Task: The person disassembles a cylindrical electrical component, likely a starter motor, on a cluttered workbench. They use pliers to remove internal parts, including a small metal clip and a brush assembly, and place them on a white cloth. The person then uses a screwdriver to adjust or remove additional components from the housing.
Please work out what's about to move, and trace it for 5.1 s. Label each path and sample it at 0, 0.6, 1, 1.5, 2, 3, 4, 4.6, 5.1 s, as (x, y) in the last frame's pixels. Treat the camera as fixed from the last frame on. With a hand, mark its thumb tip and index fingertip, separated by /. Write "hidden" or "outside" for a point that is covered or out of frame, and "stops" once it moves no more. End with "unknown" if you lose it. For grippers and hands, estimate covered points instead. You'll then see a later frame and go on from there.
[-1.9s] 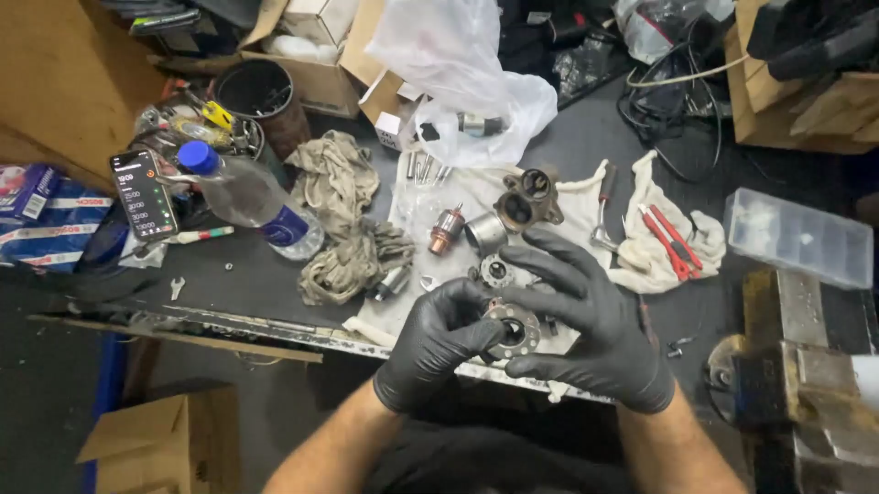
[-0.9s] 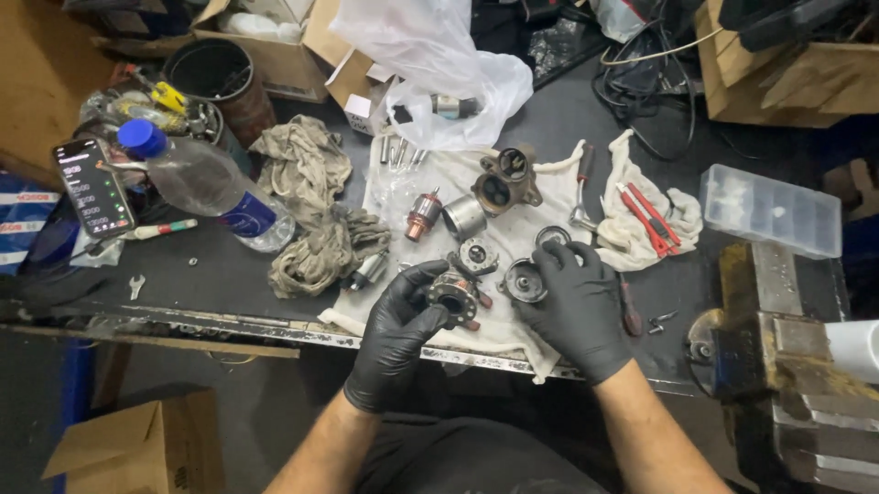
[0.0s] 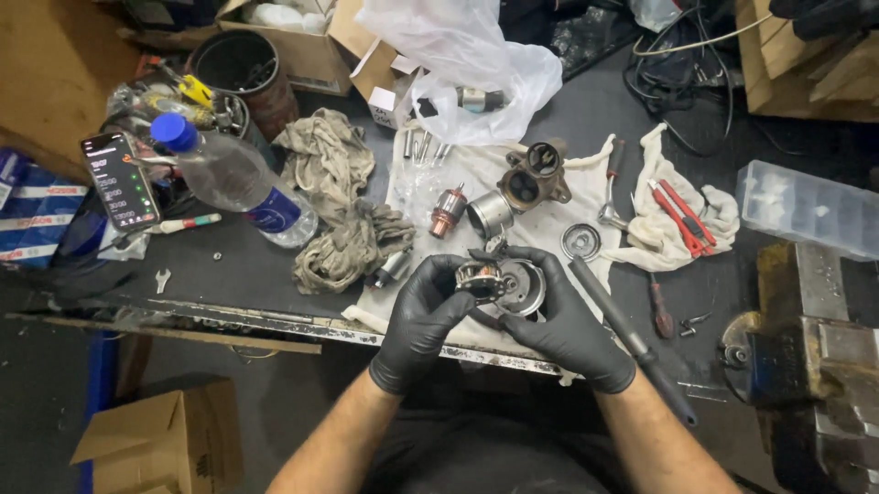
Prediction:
round brush holder assembly with lead: (479, 281) (515, 298) (502, 300) (503, 303) (505, 312) (463, 294) (506, 295) (511, 299) (504, 310)
metal starter motor end cap: (519, 287) (521, 299) (510, 305) (509, 307) (509, 310) (514, 309) (518, 299) (516, 304) (507, 315)
left hand: (478, 294)/(472, 259) (522, 313)/(518, 287) (497, 322)/(506, 315) (493, 320)/(499, 325) (492, 326)/(493, 338) (449, 301)/(448, 277) (491, 316)/(485, 321) (516, 325)/(511, 322) (492, 299)/(477, 270)
right hand: (489, 323)/(506, 245) (497, 328)/(504, 252) (490, 336)/(491, 258) (484, 330)/(498, 263) (489, 345)/(500, 271) (500, 341)/(519, 266) (488, 330)/(517, 259) (525, 325)/(510, 260) (516, 317)/(490, 265)

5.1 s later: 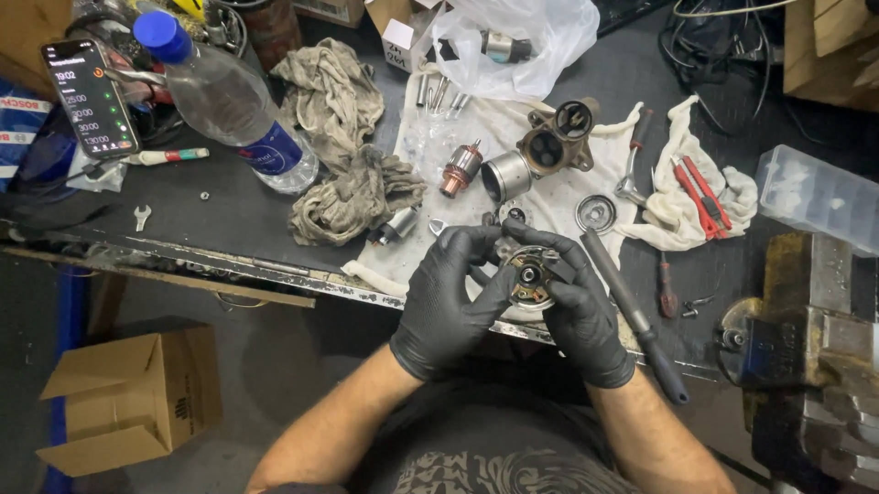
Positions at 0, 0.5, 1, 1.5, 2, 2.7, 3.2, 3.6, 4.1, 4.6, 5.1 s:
round brush holder assembly with lead: (529, 277) (520, 280) (505, 278) (505, 281) (508, 284) (506, 290) (497, 311) (507, 308) (489, 310) (511, 293) hidden
metal starter motor end cap: (532, 283) (521, 291) (506, 288) (502, 288) (506, 291) (502, 296) (490, 312) (500, 310) (489, 312) (519, 293) (521, 293)
left hand: (518, 265)/(502, 233) (514, 259)/(507, 246) (496, 253)/(495, 244) (493, 262)/(485, 252) (504, 263)/(491, 253) (499, 270)/(488, 262) (515, 293)/(503, 267) (529, 287)/(521, 259) (510, 285)/(515, 271) (515, 310)/(512, 287) (515, 301)/(522, 275)
right hand: (543, 286)/(515, 228) (527, 282)/(513, 229) (511, 285)/(527, 251) (527, 266)/(534, 279) (518, 297)/(517, 236) (517, 289)/(525, 271) (508, 308)/(511, 293) (526, 271)/(536, 289) (491, 368)/(485, 268) (503, 331)/(507, 253) (486, 320)/(516, 242)

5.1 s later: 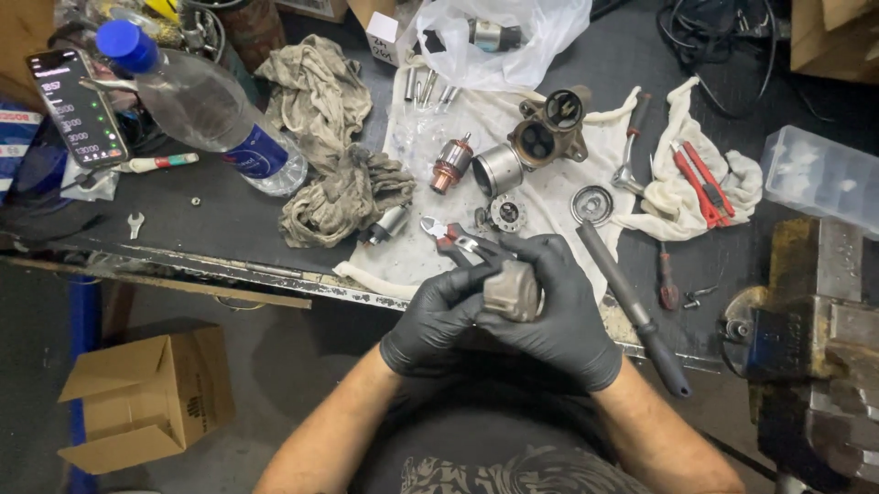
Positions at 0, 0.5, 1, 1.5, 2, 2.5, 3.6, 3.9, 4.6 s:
metal starter motor end cap: (512, 291) (498, 312) (493, 320) (492, 338) (499, 334) (496, 334) (520, 302) stops
left hand: (506, 299)/(514, 272) (493, 298)/(497, 293) (487, 293)/(488, 292) (445, 287)/(443, 291) (444, 288)/(441, 296) (488, 291)/(481, 309) (496, 290)/(490, 278) (520, 303)/(503, 291) (516, 298)/(502, 290)
right hand: (477, 319)/(505, 239) (480, 340)/(502, 264) (476, 346)/(493, 279) (469, 358)/(492, 293) (490, 370)/(501, 284) (495, 367)/(487, 284) (551, 301)/(496, 268) (546, 292)/(502, 273) (535, 291)/(500, 308)

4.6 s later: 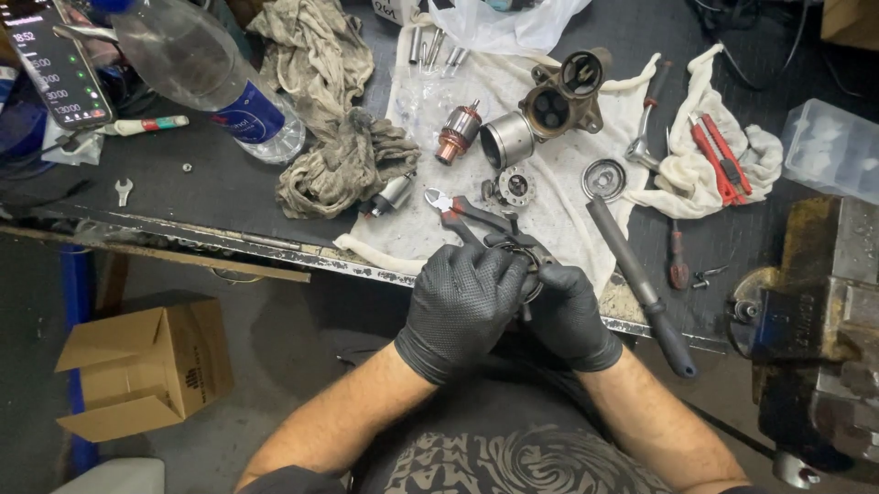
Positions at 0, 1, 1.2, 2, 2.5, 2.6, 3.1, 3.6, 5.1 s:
round brush holder assembly with lead: (526, 274) (518, 292) (516, 295) (504, 301) (506, 300) (506, 300) (506, 301) (497, 303) (498, 304)
metal starter motor end cap: (527, 279) (516, 287) (518, 295) (504, 305) stops
left hand: (529, 270)/(515, 262) (508, 265)/(493, 272) (517, 277)/(493, 273) (502, 248)/(504, 256) (494, 248)/(491, 246) (495, 243)/(491, 245) (494, 250)/(487, 251) (494, 263)/(495, 260) (492, 266)/(487, 251)
right hand: (546, 265)/(510, 281) (527, 266)/(484, 234) (525, 289)/(495, 260) (491, 291)/(478, 273) (493, 287)/(488, 281) (493, 285)/(488, 281) (492, 287)/(486, 285) (500, 288)/(497, 273) (491, 289)/(485, 278)

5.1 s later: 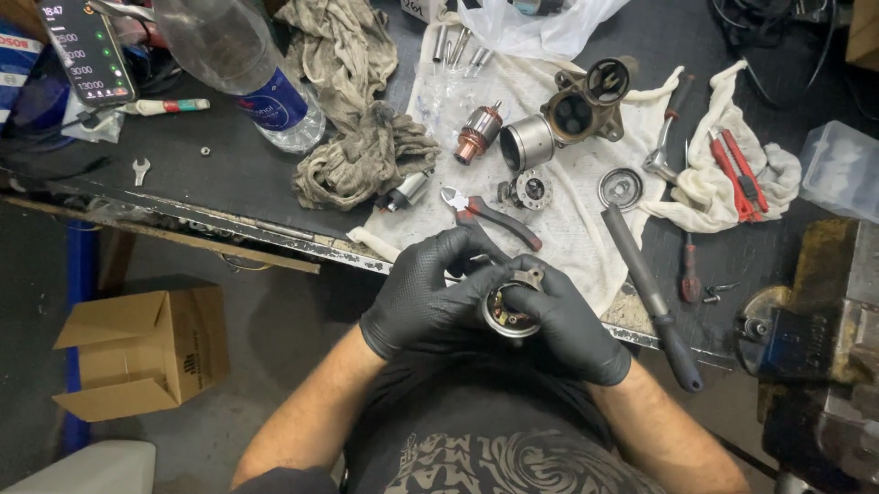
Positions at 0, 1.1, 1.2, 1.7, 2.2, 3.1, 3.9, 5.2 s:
round brush holder assembly with lead: (510, 307) (511, 293) (512, 293) (498, 282) (495, 288) (490, 291) (493, 305) (496, 307)
metal starter motor end cap: (512, 307) (518, 290) (523, 285) (521, 277) (516, 276) (507, 279) (498, 308) (500, 309)
left hand: (508, 269)/(504, 254) (503, 269)/(517, 263) (502, 272)/(513, 265) (505, 274)/(503, 250) (497, 284)/(506, 274) (488, 291)/(484, 278) (490, 298)/(480, 285) (491, 296)/(487, 283)
right hand: (503, 292)/(497, 280) (522, 291)/(504, 251) (502, 282)/(485, 240) (492, 280)/(498, 247) (485, 271)/(493, 245) (482, 271)/(484, 247) (490, 270)/(472, 266) (495, 291)/(472, 258)

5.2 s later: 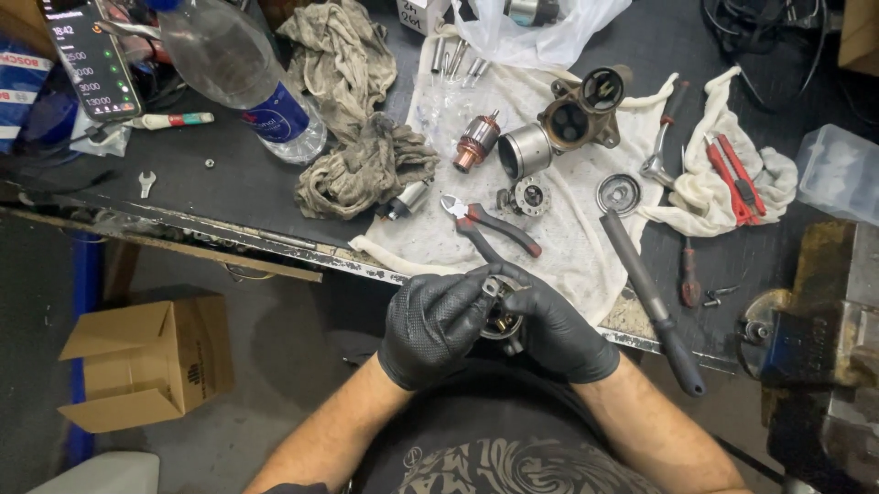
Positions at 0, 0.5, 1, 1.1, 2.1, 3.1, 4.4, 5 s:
round brush holder assembly with lead: (500, 314) (523, 269) (559, 186) (561, 182) (570, 164) (574, 166) (558, 194) (554, 191)
metal starter motor end cap: (504, 317) (533, 259) (568, 179) (570, 175) (583, 172) (589, 173) (559, 197) (555, 196)
left hand: (495, 304)/(491, 291) (504, 264)/(504, 263) (562, 165)/(566, 150) (563, 165)/(566, 151) (576, 147)/(576, 141) (580, 146)/(577, 151) (561, 152)/(548, 157) (557, 145)/(560, 147)
right hand: (498, 299)/(475, 266) (518, 244)/(496, 208) (558, 174)/(543, 136) (558, 171)/(543, 135) (561, 163)/(562, 139) (562, 173)/(566, 144) (569, 157)/(538, 195) (558, 178)/(525, 180)

